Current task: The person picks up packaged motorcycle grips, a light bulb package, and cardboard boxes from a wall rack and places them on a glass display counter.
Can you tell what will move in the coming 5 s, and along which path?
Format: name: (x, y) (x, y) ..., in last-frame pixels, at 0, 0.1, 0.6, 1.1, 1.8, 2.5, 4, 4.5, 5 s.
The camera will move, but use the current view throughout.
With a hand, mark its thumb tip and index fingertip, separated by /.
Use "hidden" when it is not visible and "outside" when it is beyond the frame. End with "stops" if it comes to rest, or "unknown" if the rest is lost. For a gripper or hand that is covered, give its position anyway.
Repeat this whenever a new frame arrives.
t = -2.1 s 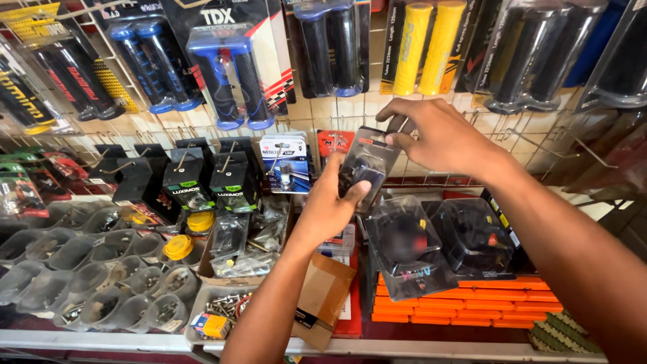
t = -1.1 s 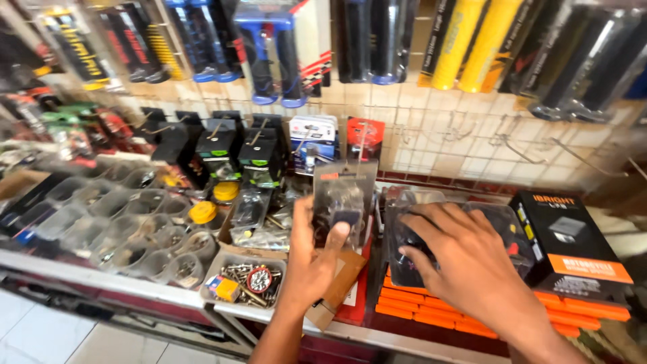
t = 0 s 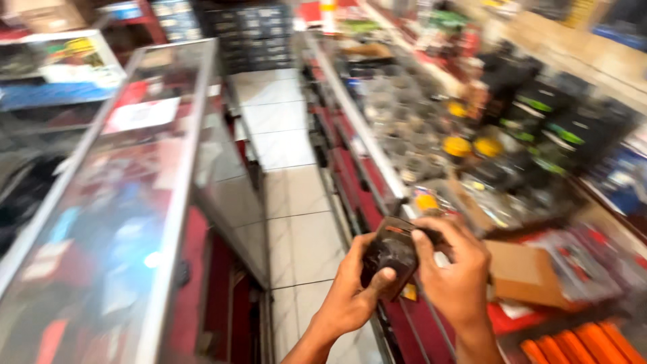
grey blister pack with purple part: (390, 257) (357, 256) (215, 261) (127, 288) (48, 352) outside outside outside outside
left hand: (394, 270)/(386, 242) (353, 269)/(349, 242) (198, 289)/(213, 291) (129, 323)/(142, 324) outside outside outside outside (162, 337)/(121, 333)
right hand: (417, 231)/(418, 221) (384, 231)/(385, 222) (223, 230)/(225, 219) (124, 249)/(119, 239) (72, 352)/(49, 329) outside outside outside (142, 328)/(121, 321)

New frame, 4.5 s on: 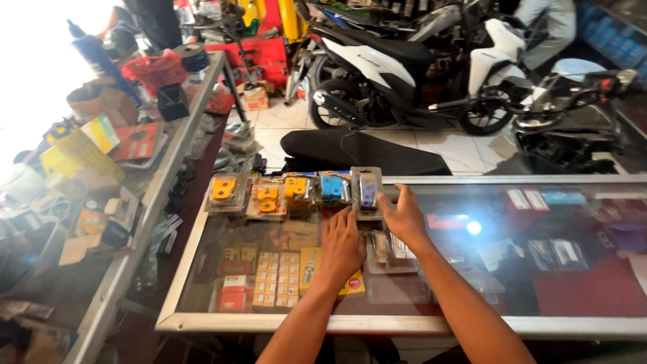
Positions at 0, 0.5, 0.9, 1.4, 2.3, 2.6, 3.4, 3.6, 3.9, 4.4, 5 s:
left hand: (364, 234)/(354, 208) (415, 312)/(422, 277) outside outside unknown
right hand: (377, 195)/(398, 185) (426, 297)/(434, 278) outside outside unknown

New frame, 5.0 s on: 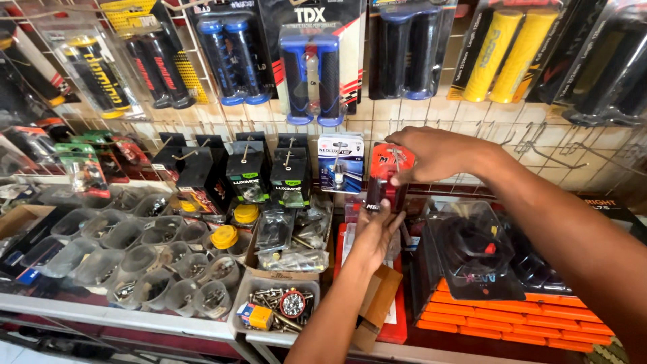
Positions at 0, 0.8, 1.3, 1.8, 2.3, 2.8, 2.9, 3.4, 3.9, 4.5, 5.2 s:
red and black blister pack: (388, 178) (393, 204) (362, 246) (328, 258) (293, 322) outside outside outside hidden hidden hidden
left hand: (387, 199)/(381, 200) (396, 227)/(378, 211) (375, 279)/(356, 249) (322, 298)/(318, 276) (294, 350)/(297, 340) outside outside outside outside unknown
right hand: (397, 185)/(391, 144) (420, 170)/(403, 152) (383, 259)/(376, 219) (339, 263)/(366, 210) (300, 323)/(308, 260) outside outside outside outside outside unknown

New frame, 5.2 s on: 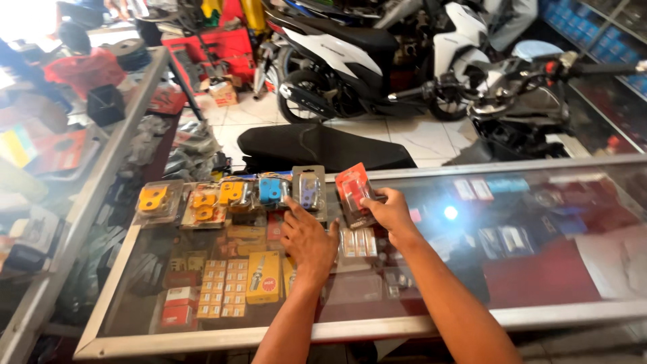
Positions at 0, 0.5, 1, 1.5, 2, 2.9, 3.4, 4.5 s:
grey blister pack with purple part: (308, 191) (308, 191) (308, 191) (322, 191) (322, 192) (320, 195) (320, 195) hidden
left hand: (338, 222)/(283, 199) (335, 215)/(296, 200) (340, 214)/(299, 193) (343, 217)/(320, 191) (345, 218)/(321, 192) (350, 222)/(348, 195) (402, 274)/(411, 244) outside
right hand: (363, 199)/(369, 193) (363, 199)/(381, 192) (352, 205)/(370, 185) (355, 216)/(362, 189) (352, 214)/(360, 188) (367, 223)/(371, 199) (411, 281)/(419, 258) outside

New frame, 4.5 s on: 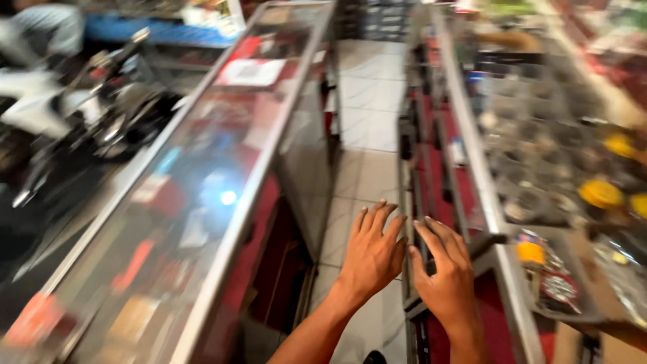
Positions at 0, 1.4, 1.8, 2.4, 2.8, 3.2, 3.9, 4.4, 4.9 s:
white and blue Neolux LED bulb package: hidden outside outside outside outside outside outside outside (644, 304)
left hand: (401, 241)/(403, 215) outside outside outside outside outside outside outside (595, 304)/(599, 304)
right hand: (413, 248)/(418, 221) outside outside outside outside outside outside outside (632, 330)/(636, 325)

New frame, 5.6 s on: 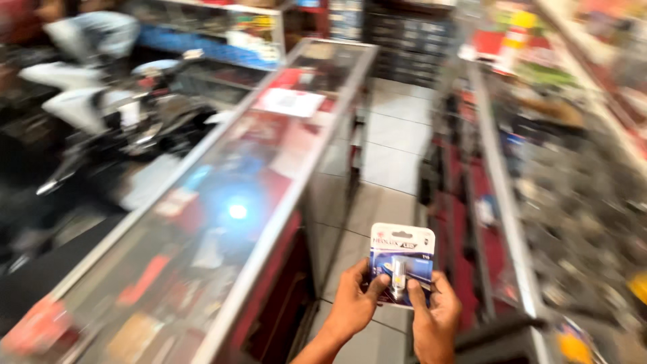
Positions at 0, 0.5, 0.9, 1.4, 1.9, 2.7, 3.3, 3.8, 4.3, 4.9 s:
white and blue Neolux LED bulb package: (400, 265) (246, 286) (190, 308) (158, 273) (134, 286) (128, 290) (132, 277) (132, 277) (132, 277) hidden
left hand: (388, 277)/(390, 271) (239, 303)/(243, 304) (192, 341)/(179, 331) (182, 330)/(156, 323) (149, 338)/(113, 323) (138, 339)/(116, 321) (139, 340)/(120, 319) (187, 310)/(173, 286) (341, 278)/(338, 256) (571, 312)/(585, 295)
right hand: (411, 280)/(411, 274) (276, 303)/(281, 271) (230, 307)/(224, 300) (187, 263)/(176, 262) (156, 278)/(149, 269) (150, 305)/(130, 287) (150, 306)/(132, 286) (201, 288)/(187, 268) (349, 265)/(351, 244) (634, 317)/outside

